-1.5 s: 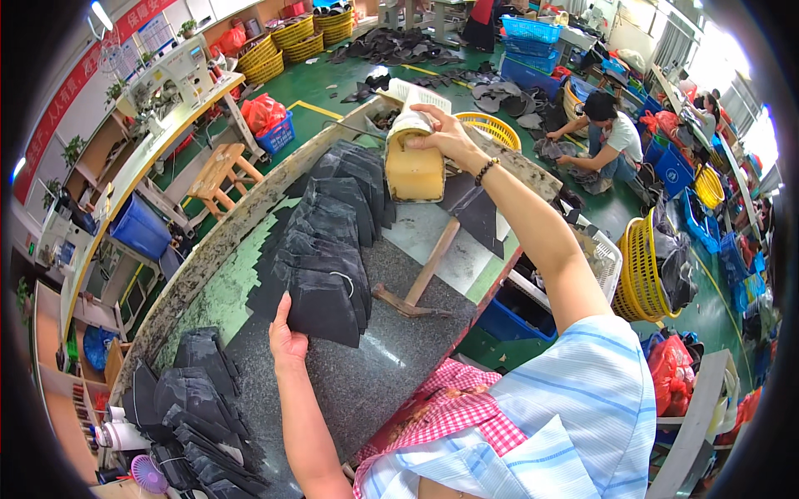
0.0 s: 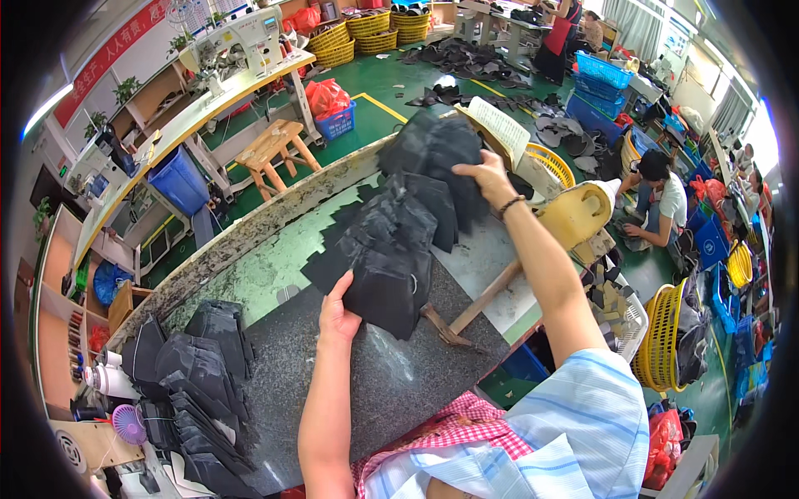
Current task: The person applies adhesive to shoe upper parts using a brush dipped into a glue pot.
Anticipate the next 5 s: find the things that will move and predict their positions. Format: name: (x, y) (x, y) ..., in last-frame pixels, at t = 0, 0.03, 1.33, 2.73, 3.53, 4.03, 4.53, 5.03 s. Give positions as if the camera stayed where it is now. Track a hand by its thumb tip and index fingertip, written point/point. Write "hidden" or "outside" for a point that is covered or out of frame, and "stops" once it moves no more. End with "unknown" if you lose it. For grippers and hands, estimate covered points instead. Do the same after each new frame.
large stack of black shoe uppers: (407, 225) (411, 222) (451, 212) (467, 206) stops
stack of dark gray shoe uppers: (207, 358) (207, 358) (207, 358) (317, 255) (407, 243) stops
fanned stack of black shoe uppers: (208, 443) (208, 443) (208, 443) (208, 443) (196, 442) (195, 433) (189, 407) (238, 347)
left hand: (359, 270)/(361, 264) (360, 269)/(360, 262) (425, 258)/(427, 255) (338, 333)/(329, 315) (232, 420)/(204, 416) (220, 428)/(206, 413) (210, 441)/(185, 423) (262, 376)/(242, 342)
right hand: (464, 171)/(472, 153) (472, 167)/(479, 149) (498, 294)/(483, 278) (335, 268)/(328, 235) (229, 377)/(232, 343) (229, 390)/(228, 348) (221, 367)/(225, 362) (295, 318)/(274, 286)

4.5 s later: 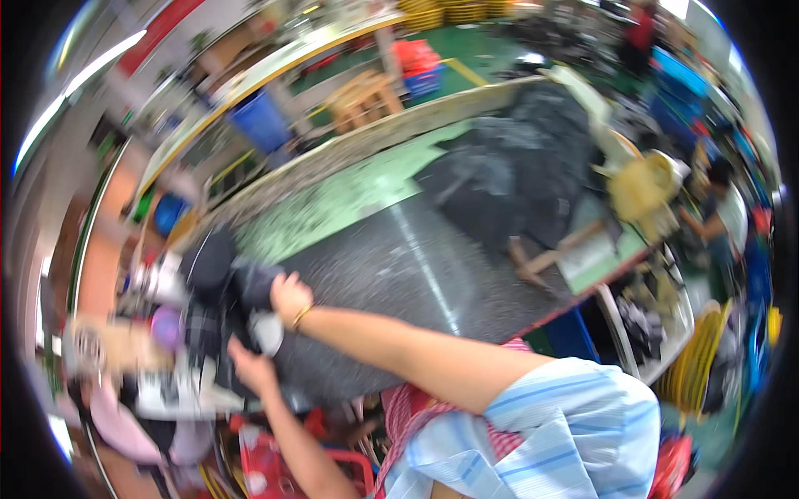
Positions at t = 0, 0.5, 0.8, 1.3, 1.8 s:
fanned stack of black shoe uppers: (237, 324) (303, 259) (476, 175) (478, 184) (478, 184)
white rounded shoe inserts: (265, 331) (265, 331) (265, 331) (281, 299) (589, 132)
left hand: (250, 362)/(229, 342) (322, 287)/(309, 250) (462, 215)/(437, 191) (314, 301)/(280, 291) (255, 335)/(240, 323)
right hand: (277, 291)/(282, 287) (364, 238)/(347, 207) (504, 178)/(495, 145) (328, 314)/(322, 282) (585, 121)/(597, 103)

